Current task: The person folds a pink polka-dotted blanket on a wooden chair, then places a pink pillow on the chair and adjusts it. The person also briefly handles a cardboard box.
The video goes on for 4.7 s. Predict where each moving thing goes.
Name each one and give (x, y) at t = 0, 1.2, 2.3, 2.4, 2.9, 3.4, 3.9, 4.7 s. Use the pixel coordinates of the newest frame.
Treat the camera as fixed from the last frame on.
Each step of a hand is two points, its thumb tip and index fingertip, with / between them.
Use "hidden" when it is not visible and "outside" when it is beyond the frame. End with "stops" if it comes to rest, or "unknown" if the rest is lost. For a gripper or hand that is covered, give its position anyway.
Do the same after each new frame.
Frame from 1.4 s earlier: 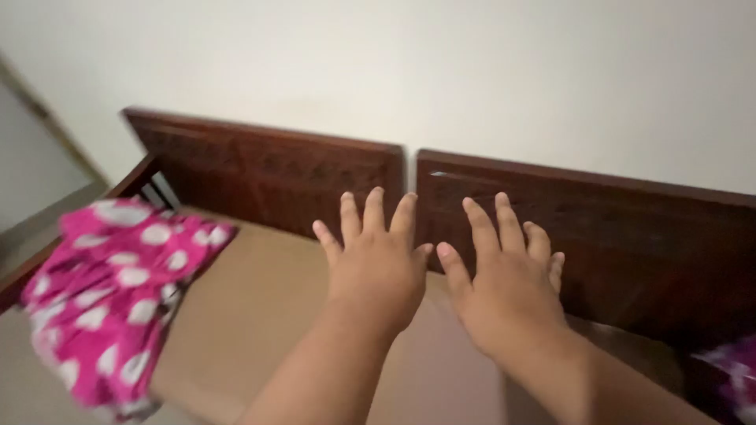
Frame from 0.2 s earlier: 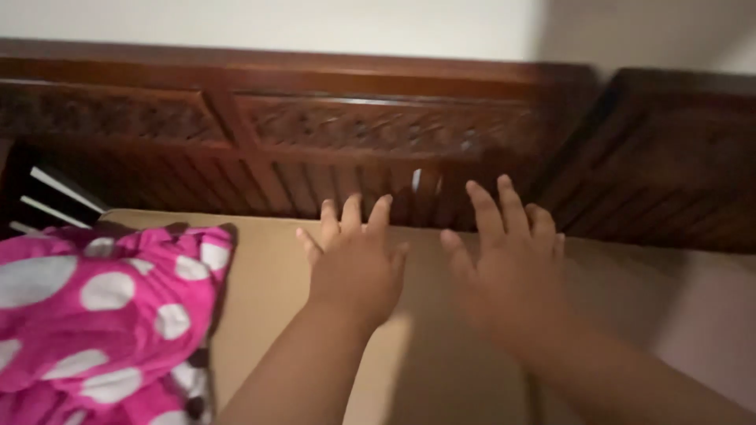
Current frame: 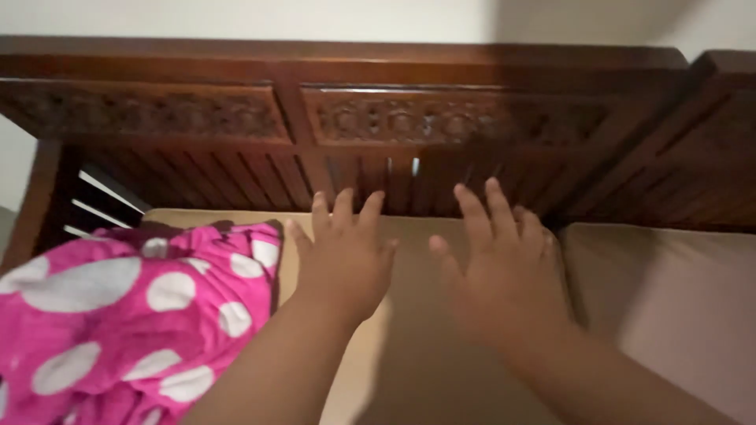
pink polka-dotted blanket: (130, 325) (130, 325) (129, 367) (129, 363) (86, 366) (116, 360) (144, 351) (110, 359)
left hand: (391, 244)/(373, 190) (146, 335)/(131, 284) (99, 371)/(91, 356) (113, 348)/(107, 345) (147, 315)/(152, 310) (212, 359)/(233, 339) (243, 353)/(232, 321) (171, 291)/(247, 292)
right hand: (438, 244)/(464, 182) (195, 343)/(216, 280) (133, 399)/(153, 327) (122, 396)/(147, 324) (168, 378)/(222, 326) (291, 354)/(293, 337) (354, 340)/(360, 358) (240, 344)/(314, 281)

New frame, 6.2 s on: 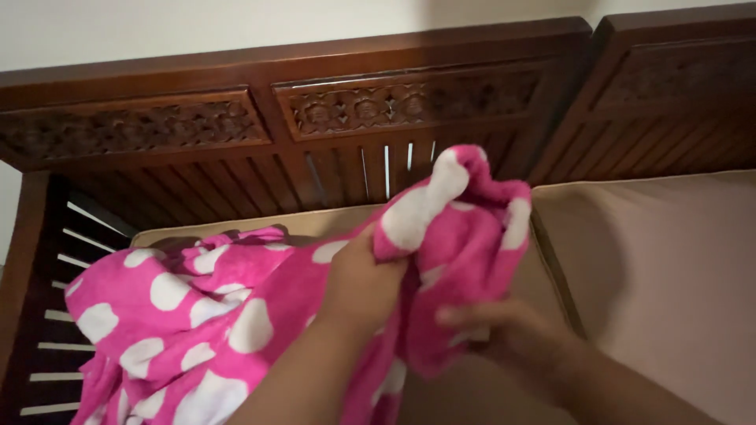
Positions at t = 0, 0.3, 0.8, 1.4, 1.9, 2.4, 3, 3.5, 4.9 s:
pink polka-dotted blanket: (283, 313) (317, 301) (297, 316) (291, 326) (289, 317) (302, 317) (301, 315) (342, 300) (324, 294)
left hand: (404, 251)/(404, 219) (475, 231)/(475, 204) (480, 316)/(431, 237) (387, 318)/(373, 275) (326, 243)/(343, 236) (381, 225)/(400, 218) (410, 316)/(384, 228) (318, 242)/(308, 232) (246, 214)/(279, 199)
right hand: (447, 315)/(428, 296) (404, 325)/(404, 312) (473, 283)/(449, 286) (518, 241)/(502, 244) (510, 185)/(477, 207) (380, 296)/(381, 292) (465, 207)/(430, 217) (493, 186)/(466, 187) (414, 190)/(368, 200)

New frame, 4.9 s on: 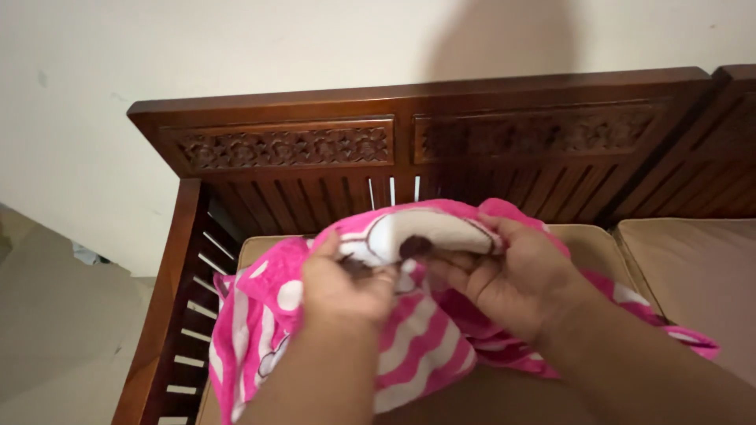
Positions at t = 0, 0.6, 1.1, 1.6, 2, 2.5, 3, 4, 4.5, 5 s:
pink polka-dotted blanket: (396, 307) (378, 305) (380, 324) (416, 328) (411, 329) (407, 326) (411, 330) (407, 329) (395, 339) (398, 329)
left hand: (327, 228)/(353, 216) (219, 206)/(218, 214) (305, 281)/(252, 246) (407, 309)/(417, 267) (334, 301)/(360, 269) (382, 270)/(402, 227) (344, 276)/(368, 240) (327, 251)/(355, 234) (428, 287)/(434, 217) (410, 282)/(399, 283)
right hand: (487, 213)/(442, 221) (493, 226)/(446, 228) (536, 265)/(498, 264) (458, 266)/(435, 288) (505, 267)/(486, 271) (418, 258)/(403, 248) (515, 243)/(501, 248) (520, 267)/(516, 265) (432, 261)/(427, 254) (374, 393)/(380, 360)

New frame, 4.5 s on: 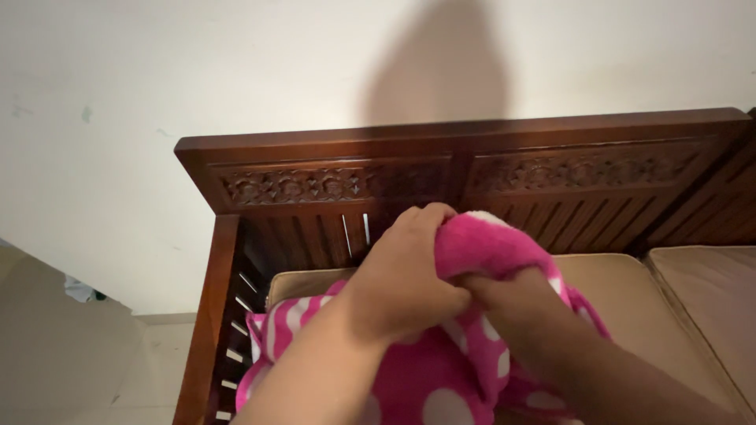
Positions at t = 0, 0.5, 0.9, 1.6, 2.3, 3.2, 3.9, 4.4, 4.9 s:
pink polka-dotted blanket: (425, 348) (421, 340) (415, 340) (424, 350) (422, 343) (401, 347) (477, 306) (556, 256) (500, 269)
left hand: (461, 295)/(460, 229) (430, 294)/(417, 296) (407, 228)/(409, 217) (454, 242)/(461, 216) (448, 188)/(429, 227) (489, 288)/(531, 273) (622, 225)/(572, 216) outside (684, 247)/(637, 201)
right hand: (456, 272)/(448, 266) (404, 404)/(404, 372) (473, 317)/(471, 326) (481, 248)/(461, 276) (483, 315)/(463, 301) (513, 243)/(494, 267) (587, 275)/(553, 254) outside/(730, 191) (734, 201)/(683, 203)

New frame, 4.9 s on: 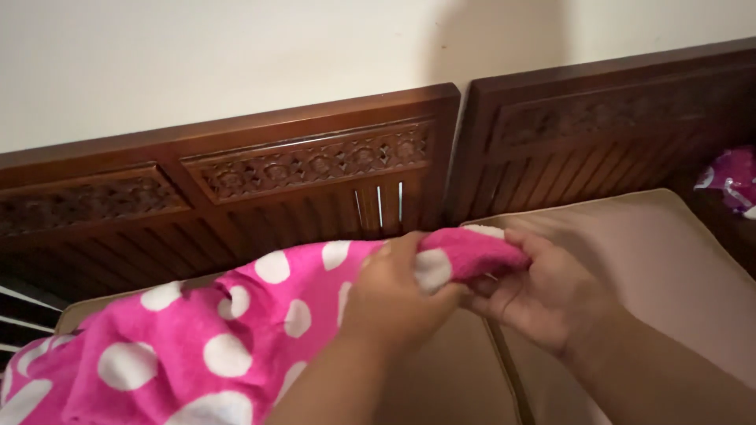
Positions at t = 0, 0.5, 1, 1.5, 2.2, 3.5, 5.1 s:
pink polka-dotted blanket: (242, 336) (272, 310) (301, 284) (370, 273) (421, 297) (431, 297) (461, 262)
left hand: (455, 289)/(419, 234) (355, 291)/(357, 284) (379, 206)/(375, 194) (463, 199)/(457, 176) (603, 233)/(598, 223) (394, 254)/(393, 249) (374, 170)/(307, 117)
right hand: (510, 230)/(468, 234) (565, 221)/(520, 216) (586, 245)/(542, 239) (745, 206)/(706, 195) (588, 232)/(554, 250) (644, 221)/(612, 213) (733, 166)/(693, 176)

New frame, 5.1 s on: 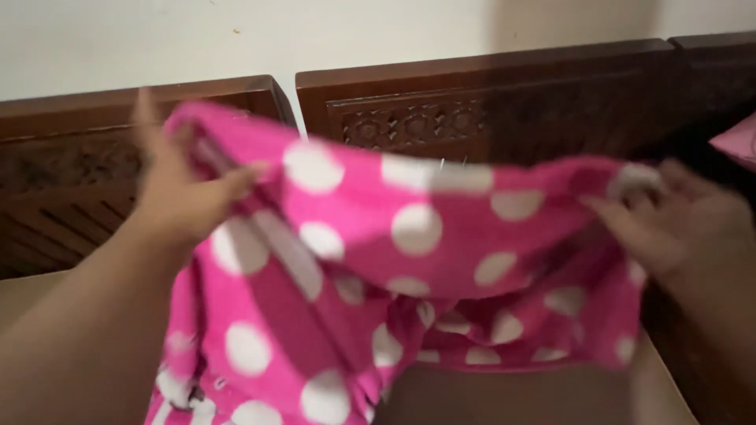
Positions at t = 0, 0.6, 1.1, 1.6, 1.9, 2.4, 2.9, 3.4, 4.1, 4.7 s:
pink polka-dotted blanket: (372, 277) (344, 316) (346, 315) (354, 315) (359, 320) (346, 318) (323, 325) (313, 304) (357, 297) (359, 309)
left hand: (249, 177)/(162, 108) (336, 374)/(304, 412) (330, 385)/(264, 390) (224, 316)/(178, 297) (314, 368)/(327, 350) outside/(374, 406) (383, 395)/(382, 406) (306, 302)/(324, 301) (373, 306)/(388, 332) (406, 309)/(436, 317)
right hand: (662, 175)/(624, 181) (506, 318)/(498, 324) (472, 364)/(464, 369) (465, 359)/(463, 365) (476, 360)/(469, 364) (473, 348)/(466, 360) (450, 330)/(442, 325) (474, 314)/(446, 299) (604, 235)/(579, 228) (579, 265)/(565, 247)

